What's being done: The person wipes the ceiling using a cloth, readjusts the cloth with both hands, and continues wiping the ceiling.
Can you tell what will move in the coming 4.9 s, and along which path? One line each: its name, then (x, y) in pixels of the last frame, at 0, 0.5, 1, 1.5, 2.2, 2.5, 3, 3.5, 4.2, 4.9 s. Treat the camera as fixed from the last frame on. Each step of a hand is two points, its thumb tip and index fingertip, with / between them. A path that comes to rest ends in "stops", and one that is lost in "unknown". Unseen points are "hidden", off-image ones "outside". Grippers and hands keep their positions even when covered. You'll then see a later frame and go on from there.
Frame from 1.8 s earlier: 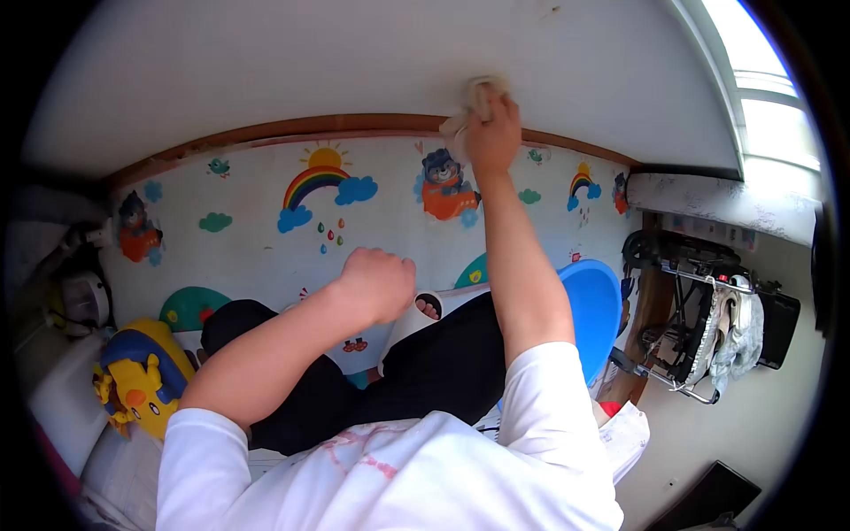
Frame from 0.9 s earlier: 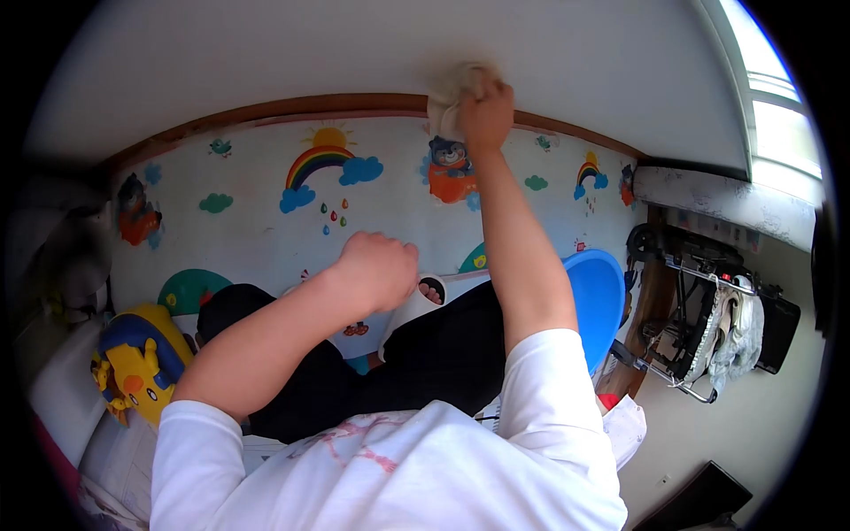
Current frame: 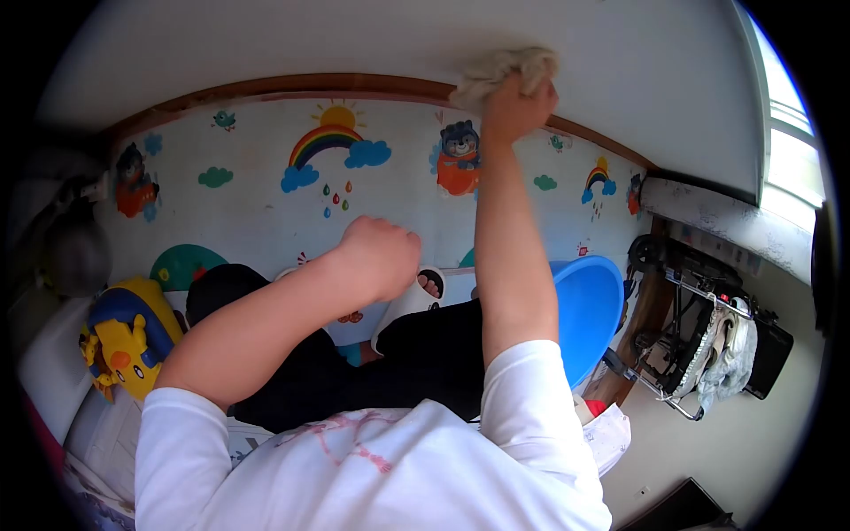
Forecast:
beige cloth: (497, 73) (506, 83) (513, 69) (511, 68) (501, 69) (514, 72) (502, 60) (500, 60) (478, 82) (472, 74)
left hand: (408, 270)/(393, 254) (409, 283)/(394, 265) (416, 301)/(404, 282) (405, 302)/(394, 280) (406, 306)/(391, 288) (406, 305)/(392, 286) (400, 297)/(386, 280) (400, 295)/(385, 277) (390, 300)/(375, 283) (391, 308)/(376, 291)
right hand: (517, 75)/(542, 64) (513, 85)/(539, 73) (516, 77)/(541, 63) (496, 71)/(529, 63) (499, 70)/(529, 68) (517, 68)/(547, 70) (519, 53)/(538, 57) (517, 49)/(528, 59) (509, 59)/(514, 69) (518, 53)/(513, 64)

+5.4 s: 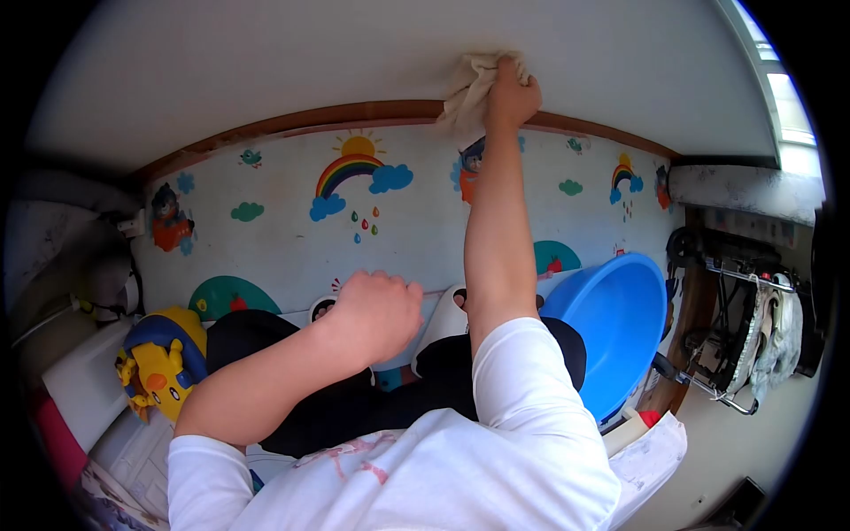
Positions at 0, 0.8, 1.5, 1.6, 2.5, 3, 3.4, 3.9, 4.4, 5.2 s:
beige cloth: (474, 88) (472, 88) (470, 92) (477, 86) (462, 79) (451, 79) (448, 71) (440, 77) (436, 77) (420, 122)
right hand: (505, 57)/(505, 71) (503, 55)/(504, 69) (508, 58)/(510, 68) (506, 56)/(507, 65) (499, 40)/(499, 50) (481, 42)/(486, 53) (476, 39)/(479, 47) (471, 36)/(477, 38) (472, 42)/(473, 46) (448, 89)/(446, 96)

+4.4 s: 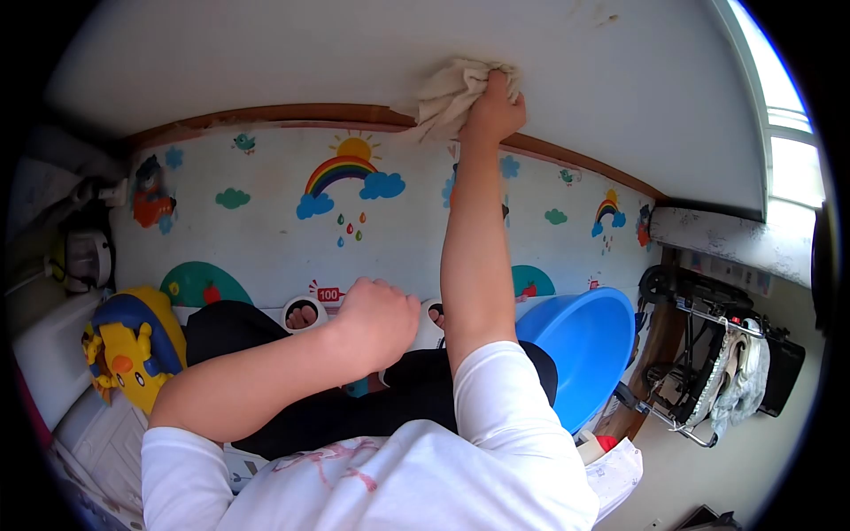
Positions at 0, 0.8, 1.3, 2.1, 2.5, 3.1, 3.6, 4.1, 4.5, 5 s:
beige cloth: (453, 96) (424, 136) (425, 132) (427, 115) (432, 119) (426, 124) (428, 138) (429, 142) (429, 136) (436, 121)
left hand: (402, 334)/(387, 315) (404, 327)/(390, 310) (402, 315)/(389, 299) (402, 309)/(389, 294) (401, 324)/(386, 307) (407, 320)/(393, 303) (401, 312)/(388, 295) (395, 315)/(382, 298) stops
right hand: (497, 68)/(496, 71) (459, 107)/(455, 113) (466, 102)/(461, 108) (458, 94)/(456, 99) (461, 96)/(461, 101) (461, 104)/(458, 110) (459, 108)/(454, 115) (452, 117)/(452, 123) (454, 108)/(452, 116) (462, 101)/(460, 104)

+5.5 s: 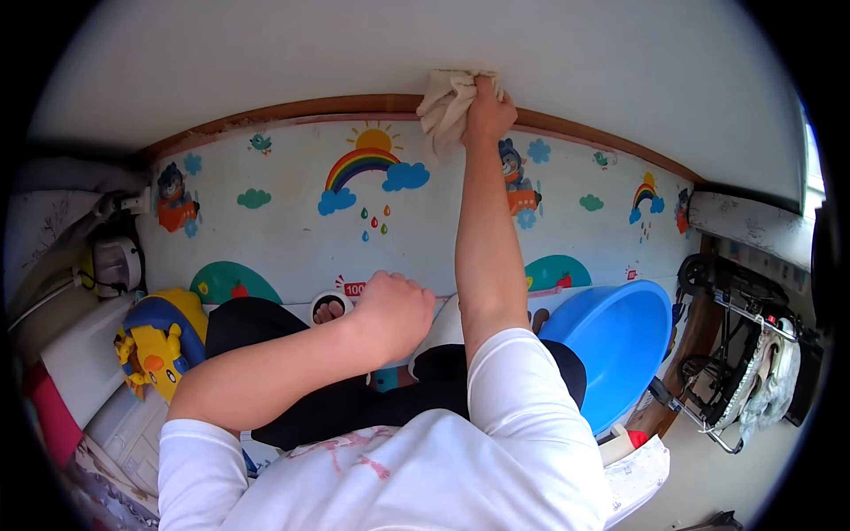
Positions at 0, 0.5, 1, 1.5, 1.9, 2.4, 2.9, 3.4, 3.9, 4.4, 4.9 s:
left hand: (418, 329)/(406, 307) (421, 325)/(408, 304) (416, 323)/(403, 304) (416, 328)/(405, 307) (416, 325)/(402, 305) (421, 311)/(406, 293) (420, 326)/(405, 308) (420, 323)/(403, 307) (415, 324)/(396, 308) (420, 324)/(403, 307) (412, 318)/(397, 302)

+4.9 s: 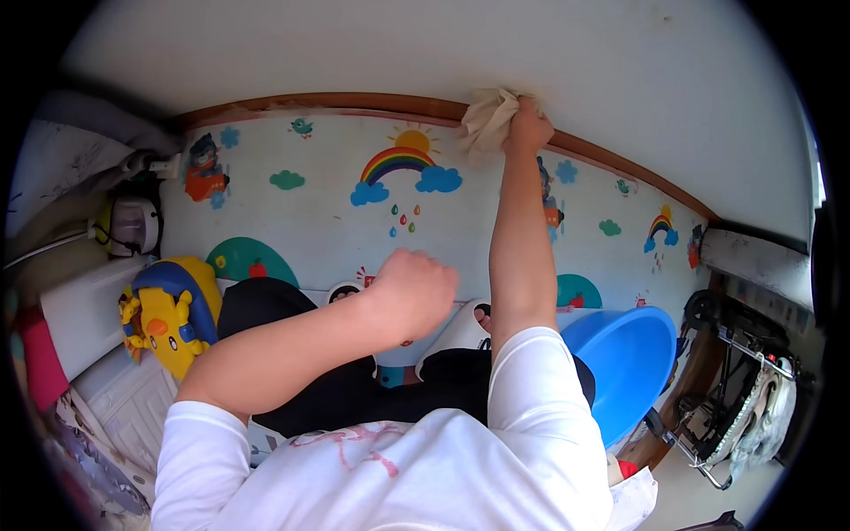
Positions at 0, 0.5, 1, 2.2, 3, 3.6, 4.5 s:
beige cloth: (489, 121) (496, 125) (519, 128) (524, 125) (518, 120) (524, 123) (504, 113)
left hand: (440, 307)/(427, 289) (433, 320)/(430, 306) (439, 329)/(431, 310) (444, 320)/(436, 301) (446, 327)/(437, 307) (449, 322)/(439, 301) (444, 329)/(437, 308)
right hand: (523, 97)/(521, 103) (531, 101)/(530, 110) (554, 102)/(554, 111) (554, 99)/(553, 106) (554, 94)/(550, 101) (550, 98)/(550, 103) (540, 88)/(537, 92)

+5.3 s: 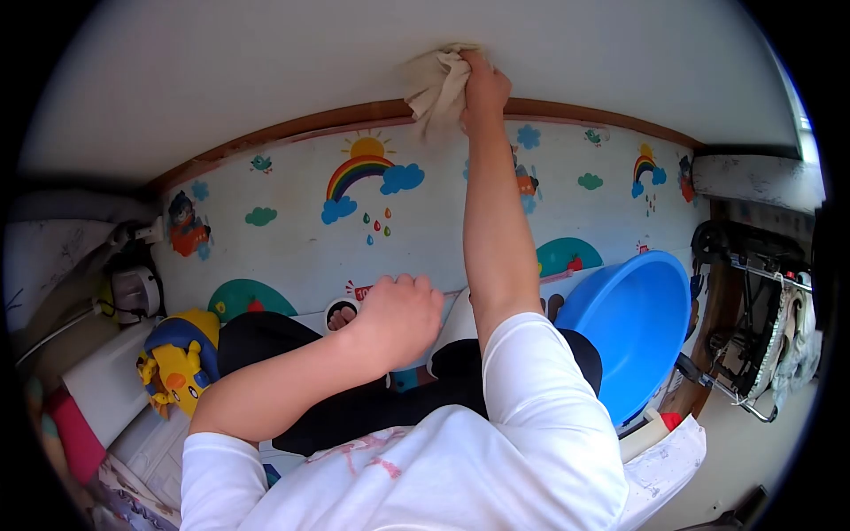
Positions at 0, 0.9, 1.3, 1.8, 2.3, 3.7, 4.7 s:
beige cloth: (438, 86) (441, 91) (446, 94) (427, 102) (438, 100) (519, 66) (461, 46)
left hand: (430, 327)/(418, 307) (428, 317)/(417, 299) (429, 321)/(417, 302) (427, 325)/(415, 307) (433, 312)/(418, 296) (449, 323)/(435, 304) (441, 302)/(427, 286)
right hand: (465, 54)/(465, 59) (473, 54)/(469, 63) (476, 60)/(470, 69) (462, 73)/(462, 86) (470, 70)/(468, 83) (557, 25)/(535, 25) outside/(493, 11)

